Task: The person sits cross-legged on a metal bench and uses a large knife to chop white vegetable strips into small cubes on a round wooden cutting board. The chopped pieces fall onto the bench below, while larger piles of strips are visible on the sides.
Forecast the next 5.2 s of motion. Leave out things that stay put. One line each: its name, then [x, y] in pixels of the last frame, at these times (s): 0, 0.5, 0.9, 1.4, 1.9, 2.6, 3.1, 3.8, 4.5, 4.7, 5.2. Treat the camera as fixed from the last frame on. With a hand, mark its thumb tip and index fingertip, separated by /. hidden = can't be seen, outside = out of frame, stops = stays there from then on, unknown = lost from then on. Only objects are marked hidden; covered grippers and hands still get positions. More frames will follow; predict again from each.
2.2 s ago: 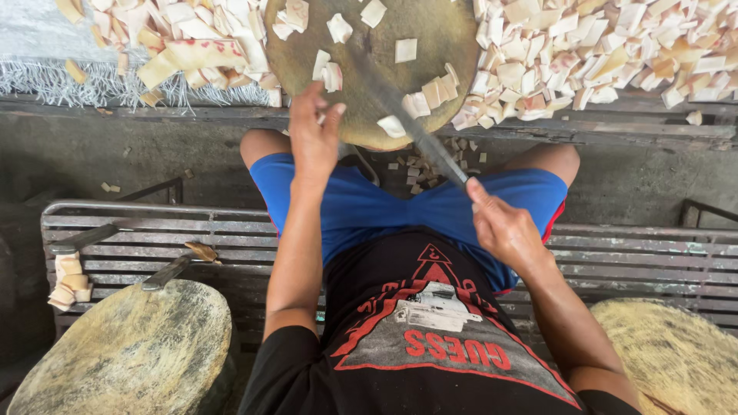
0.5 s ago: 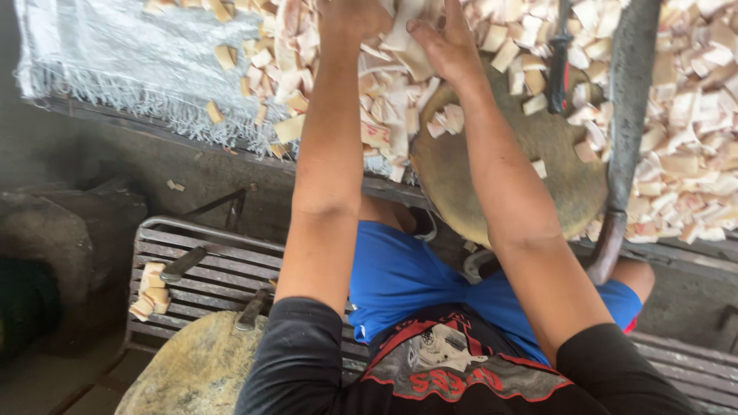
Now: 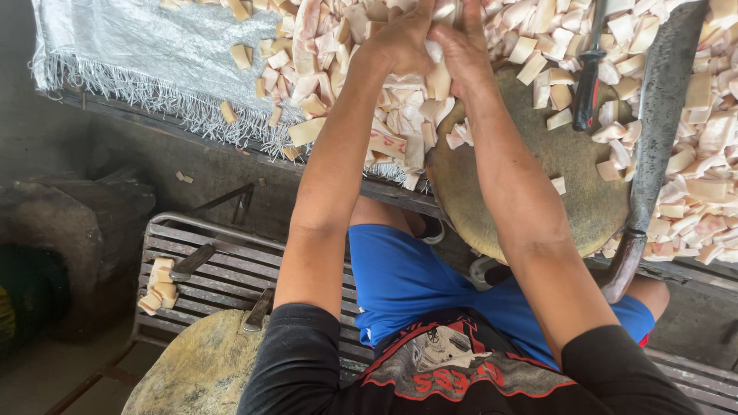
large knife: [655, 138] [655, 138] [655, 138] [646, 224] [683, 293] [671, 311] [672, 322] outside [650, 335] [735, 357] [648, 320]
bunch of white strips: [434, 55] [508, 127] [485, 149] [513, 185] [528, 196] stops
white strip: hidden hidden hidden hidden [585, 273] [614, 302] [609, 297] [600, 294] [587, 293] [588, 290] [585, 287]
left hand: [425, 68]/outside [468, 158]/[519, 77] [489, 144]/[483, 110] [551, 180]/[566, 161] [561, 277]/[564, 253] [566, 308]/[588, 282] [573, 290]/[574, 280] [575, 286]/[576, 276] [574, 283]/[572, 274] [573, 284]/[569, 270] [532, 262]/[542, 239]
right hand: [429, 28]/outside [497, 127]/[538, 83] [602, 230]/[630, 208] [619, 271]/[636, 255] [666, 347]/[677, 342] [663, 395]/[688, 377] [663, 402]/[684, 381] outside [651, 405]/[667, 384] outside [648, 406]/[660, 383]

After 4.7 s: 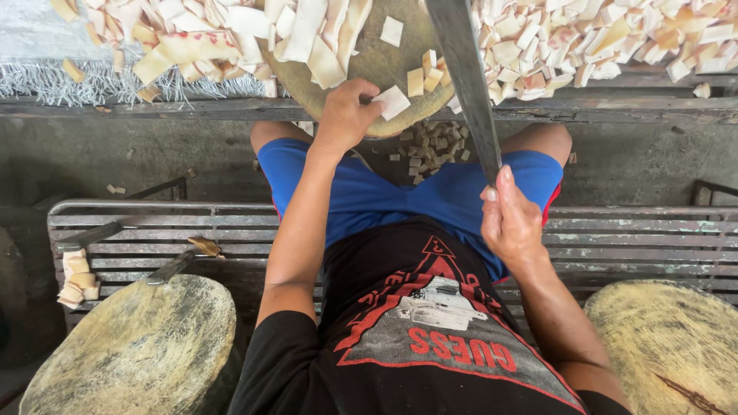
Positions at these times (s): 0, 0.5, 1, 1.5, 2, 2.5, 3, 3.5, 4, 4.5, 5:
large knife: [470, 86] [423, 98] [485, 23] [527, 56] [477, 67] [476, 62] [491, 64] [482, 71] [439, 82] [467, 55] [487, 67]
bunch of white strips: [317, 35] [317, 35] [312, 30] [336, 27] [319, 26] [319, 26] [319, 26] [319, 26] [319, 26] [310, 20] [303, 26]
white strip: hidden hidden hidden outside [417, 90] [412, 92] [413, 92] [408, 94] [398, 100] hidden hidden
white strip: hidden hidden hidden hidden [343, 34] [343, 34] [343, 34] [343, 34] [343, 34] [325, 18] [405, 72]
left hand: [379, 105]/[373, 93] [329, 93]/[314, 57] [311, 45]/[305, 32] outside [393, 118]/[388, 87] [389, 118]/[389, 95] [394, 115]/[395, 94] [398, 113]/[395, 94] [358, 92]/[345, 57] [316, 47]/[308, 23] [377, 75]/[387, 64]
right hand: [489, 190]/[499, 163] [470, 195]/[471, 167] [516, 97]/[517, 58] [530, 114]/[548, 73] [499, 159]/[515, 121] [498, 166]/[508, 129] [501, 162]/[515, 127] [489, 176]/[505, 142] [481, 190]/[485, 153] [499, 148]/[502, 112] [503, 155]/[514, 120]

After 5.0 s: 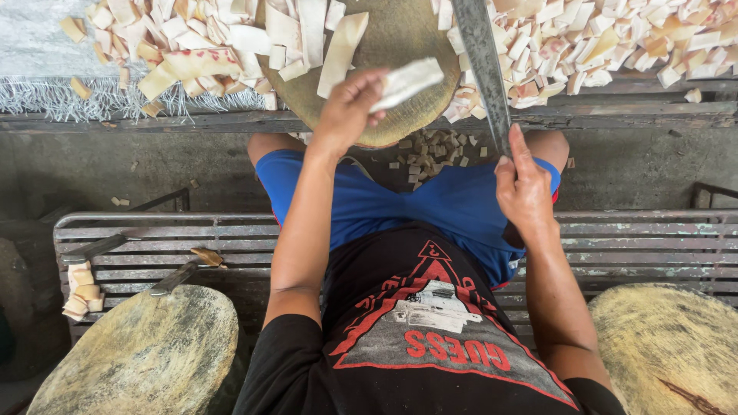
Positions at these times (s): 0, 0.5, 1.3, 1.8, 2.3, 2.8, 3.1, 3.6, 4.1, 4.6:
large knife: [487, 75] [513, 79] [464, 72] [471, 78] [460, 84] [429, 88] [412, 128] [446, 65] [449, 81] [529, 83]
white strip: [405, 84] [405, 101] [397, 100] [394, 103] [392, 103] [395, 104] [395, 104] hidden hidden hidden
cream-colored wide strip: [341, 54] [341, 54] [341, 54] [341, 54] [341, 54] [341, 54] [307, 54] [325, 64] [380, 100] [398, 99]
left hand: [378, 85]/[387, 73] [370, 111]/[369, 102] [375, 102]/[377, 96] [378, 105]/[379, 99] [378, 102]/[379, 97] [345, 100]/[335, 74] [331, 83]/[316, 51] [332, 60]/[330, 48] [358, 125]/[377, 89] [403, 122]/[403, 90]
right hand: [504, 161]/[515, 126] [503, 176]/[519, 144] [493, 176]/[499, 139] [494, 175]/[504, 140] [485, 185]/[495, 150] [467, 188]/[471, 152] [474, 200]/[469, 169] [491, 150]/[489, 115] [485, 171]/[490, 135] [510, 166]/[533, 137]

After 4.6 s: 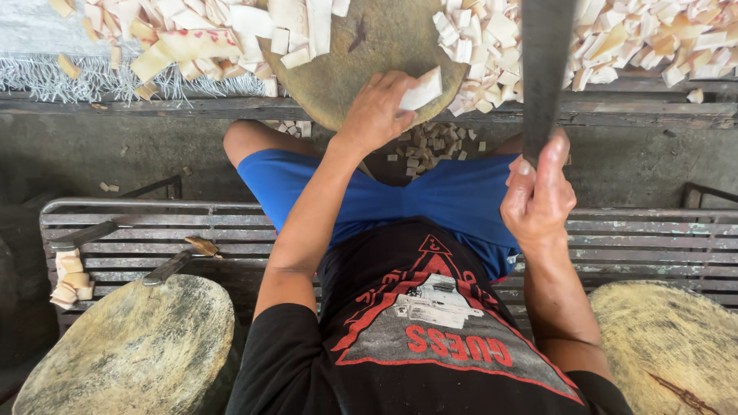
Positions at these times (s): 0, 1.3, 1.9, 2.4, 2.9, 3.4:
large knife: [544, 81] [436, 71] [481, 76] [482, 82] [455, 86] [408, 109]
cream-colored wide strip: [417, 91] [397, 102] [397, 103] [394, 105] [390, 108] [386, 112]
left hand: [411, 116]/[413, 84] [365, 131]/[380, 112] [370, 131]/[384, 112] [371, 127]/[383, 111] [373, 126]/[381, 114] [328, 72]/[320, 47]
right hand: [520, 165]/[546, 136] [479, 172]/[480, 133] [493, 168]/[505, 136] [490, 176]/[502, 147] [471, 186]/[478, 151] [467, 197]/[467, 163]

